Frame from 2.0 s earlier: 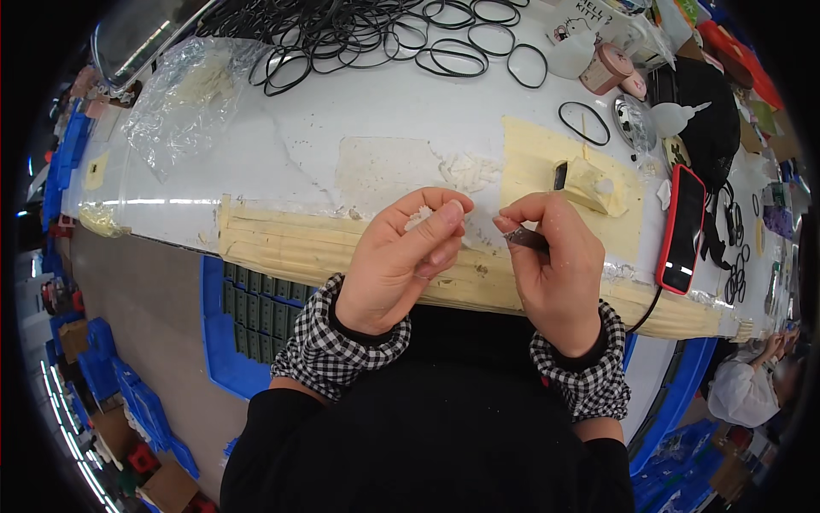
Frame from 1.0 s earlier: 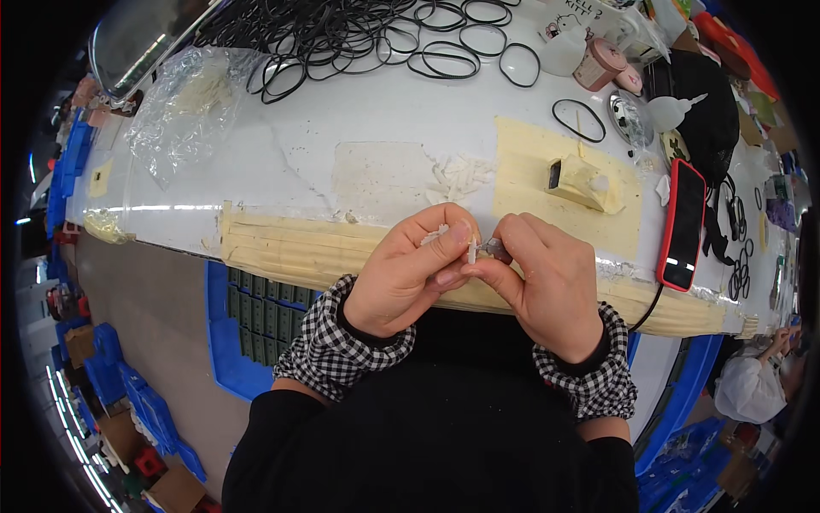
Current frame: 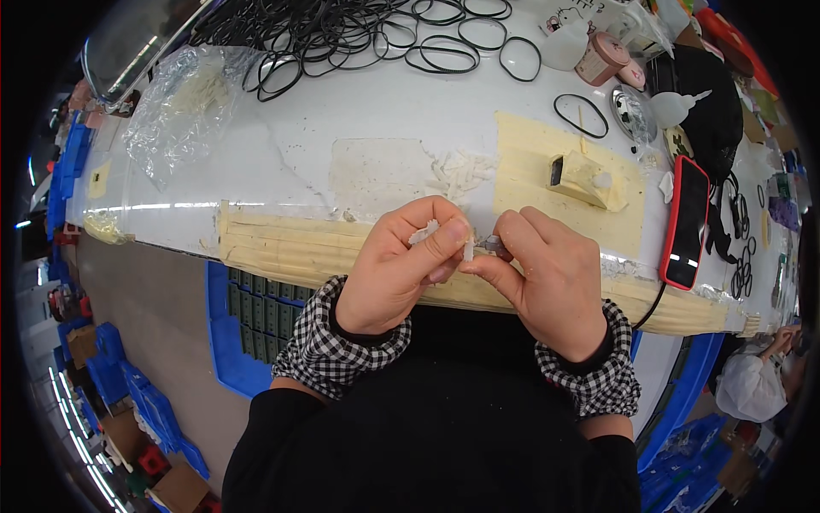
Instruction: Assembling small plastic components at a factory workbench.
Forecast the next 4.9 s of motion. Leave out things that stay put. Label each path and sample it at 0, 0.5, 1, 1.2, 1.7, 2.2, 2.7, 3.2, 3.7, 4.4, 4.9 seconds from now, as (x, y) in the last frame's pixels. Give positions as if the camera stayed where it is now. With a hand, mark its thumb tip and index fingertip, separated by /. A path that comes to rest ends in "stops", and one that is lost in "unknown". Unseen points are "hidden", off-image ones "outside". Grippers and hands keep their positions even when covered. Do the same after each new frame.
small metal blade: (489, 244) (525, 226) (504, 238) (468, 242) (509, 242) (491, 242) (487, 250) (486, 254) (482, 218) (534, 238) (496, 240)
bunch of small white plastic parts: (423, 233) (407, 230) (389, 222) (387, 227) (430, 226) (432, 246) (430, 236) (425, 234) (386, 227) (422, 221) (433, 230)
small white plastic part: (468, 249) (458, 234) (438, 223) hidden hidden hidden hidden hidden hidden hidden hidden
small white plastic part: hidden hidden hidden hidden (476, 234) (469, 246) (466, 250) (463, 253) hidden hidden hidden
small white plastic part: hidden hidden hidden hidden hidden hidden hidden hidden hidden (475, 215) (471, 246)
left hand: (457, 223)/(464, 235) (448, 214)/(447, 231) (417, 198)/(420, 224) (370, 178)/(396, 203) (456, 213)/(468, 227) (461, 214)/(464, 244) (457, 219)/(462, 244) (457, 222)/(456, 246) (377, 189)/(402, 195) (453, 211)/(469, 211) (459, 215)/(467, 242)
right hand: (465, 266)/(506, 250) (487, 245)/(525, 236) (486, 247)/(501, 235) (470, 248)/(479, 237) (476, 248)/(496, 232) (464, 265)/(496, 243) (466, 269)/(496, 248) (463, 270)/(499, 254) (483, 226)/(491, 215) (493, 235)/(496, 217) (464, 266)/(501, 239)

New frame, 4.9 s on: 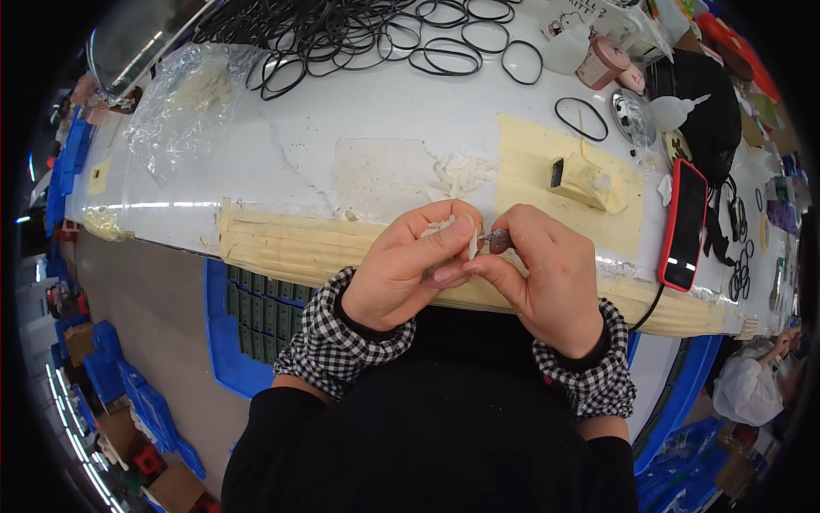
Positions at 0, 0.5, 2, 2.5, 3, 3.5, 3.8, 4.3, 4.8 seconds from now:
small metal blade: (497, 240) (494, 242) (493, 255) (525, 220) (482, 211) (516, 215) (513, 227) (495, 225) (492, 229)
bunch of small white plastic parts: (436, 230) (435, 227) (429, 232) (411, 242) (400, 229) (406, 213) (427, 219) (437, 238) (437, 227)
small white plastic part: (473, 245) (473, 247) (467, 253) (429, 225) hidden hidden hidden hidden hidden
small white plastic part: hidden hidden hidden hidden hidden (484, 207) (472, 224) stops
left hand: (462, 215)/(470, 242) (463, 220)/(473, 239) (460, 224)/(467, 241) (416, 197)/(435, 215) (399, 183)/(419, 196) (434, 197)/(457, 194) (455, 205)/(466, 216) (456, 204)/(467, 232) (458, 210)/(470, 228)
right hand: (465, 265)/(503, 239) (465, 264)/(501, 245) (474, 269)/(510, 253) (509, 224)/(521, 222) (485, 223)/(494, 209) (492, 218)/(503, 205) (479, 232)/(497, 215) (468, 242)/(507, 227) (467, 246)/(502, 233)

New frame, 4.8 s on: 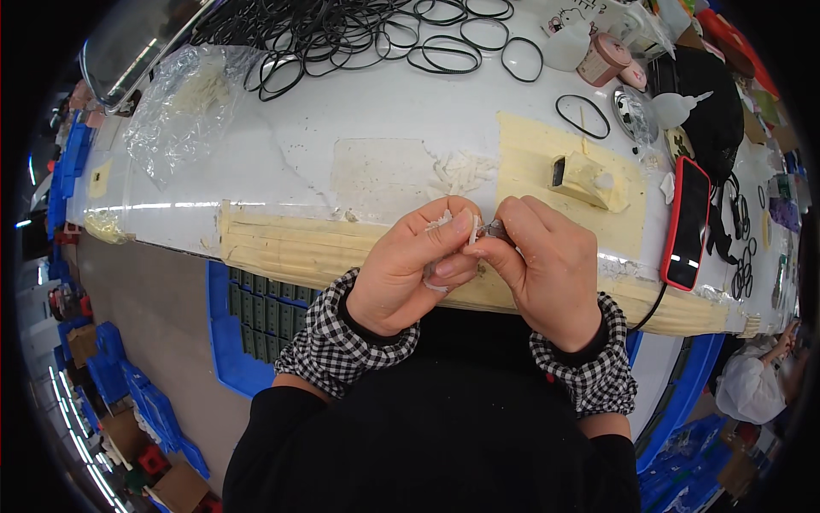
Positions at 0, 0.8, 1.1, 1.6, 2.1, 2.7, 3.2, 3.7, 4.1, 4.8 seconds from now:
small metal blade: (493, 230) (492, 235) (494, 237) (457, 237) (509, 227) (489, 233) (486, 238) (486, 240) (487, 248) (527, 258)
bunch of small white plastic parts: (437, 228) (439, 230) (436, 229) (378, 221) (404, 216) (432, 254) (434, 230) (437, 228) (431, 232) (423, 240)
small white plastic part: hidden hidden hidden hidden (481, 228) (467, 233) (468, 235) (468, 239) (465, 243) (472, 243)
left hand: (458, 210)/(471, 228) (459, 212)/(469, 237) (457, 211)/(466, 234) (365, 174)/(387, 191) (432, 197)/(449, 204) (453, 201)/(467, 238) (455, 201)/(464, 237) (454, 206)/(465, 238) (453, 210)/(464, 243) (454, 221)/(464, 236)
right hand: (468, 247)/(503, 233) (466, 254)/(501, 234) (466, 253)/(502, 234) (457, 249)/(469, 233) (485, 234)/(497, 220) (460, 254)/(500, 235) (460, 256)/(495, 241) (459, 260)/(493, 242) (463, 261)/(502, 248) (488, 257)/(496, 245)

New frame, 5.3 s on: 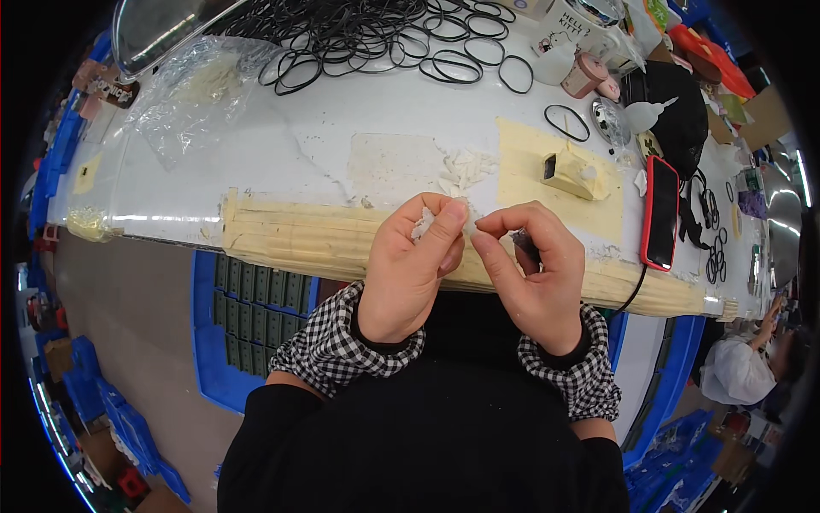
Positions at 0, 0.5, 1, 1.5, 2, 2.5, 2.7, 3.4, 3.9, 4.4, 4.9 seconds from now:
small metal blade: (524, 244) (481, 269) (528, 274) (512, 275) (542, 260) (529, 264) (544, 238) (528, 232) (547, 219) (508, 232) (504, 210)
bunch of small white plastic parts: (423, 224) (400, 230) (410, 256) (415, 222) (466, 230) (465, 242) (460, 225) (441, 210) (435, 203) (386, 190) (412, 199)
small white plastic part: (470, 223) (453, 222) (445, 224) (461, 233) hidden hidden hidden hidden hidden hidden hidden
left hand: (455, 200)/(459, 224) (427, 210)/(450, 213) (428, 196)/(451, 220) (439, 200)/(455, 222) (506, 217)/(506, 228) (507, 232)/(504, 238) (496, 215)/(497, 223) (485, 201)/(483, 208) (466, 189)/(472, 200) (374, 149)/(392, 163) (405, 157)/(430, 165)
right hand: (488, 235)/(494, 229) (466, 233)/(472, 223) (502, 232)/(504, 221) (474, 245)/(489, 232) (523, 257)/(528, 243) (520, 264)/(526, 252) (524, 244)/(529, 234) (502, 234)/(505, 222) (520, 221)/(518, 199) (523, 226)/(501, 186) (507, 216)/(503, 200)

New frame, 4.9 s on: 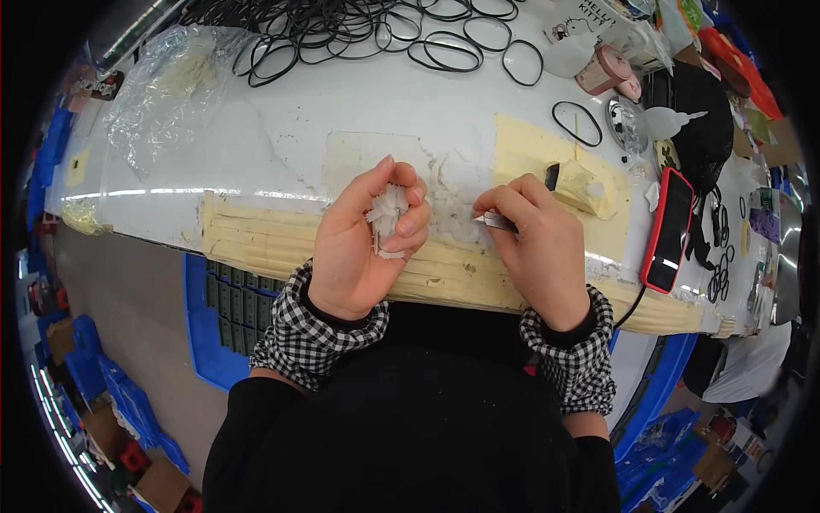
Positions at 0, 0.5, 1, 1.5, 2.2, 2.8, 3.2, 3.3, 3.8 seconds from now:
small metal blade: (495, 221) (540, 223) (505, 230) (534, 235) (545, 240) (512, 241) (506, 243) stops
bunch of small white plastic parts: (387, 214) (430, 221) (274, 176) hidden hidden hidden hidden hidden hidden
small white plastic part: hidden hidden hidden hidden (502, 220) (489, 243) (489, 245) stops
left hand: (381, 164)/(408, 175) (430, 174)/(455, 195) (255, 138)/(276, 131) (190, 50)/(199, 45) (484, 221)/(491, 205) (479, 209)/(488, 236) (477, 209)/(485, 234) (478, 210)/(485, 236) (474, 212)/(482, 240)
right hand: (498, 226)/(494, 209) (524, 219)/(529, 201) (512, 234)/(509, 218) (523, 226)/(525, 215) (505, 237)/(510, 234) (478, 261)/(521, 245) (477, 259)/(517, 246) (476, 261)/(517, 247) (470, 266)/(514, 248)

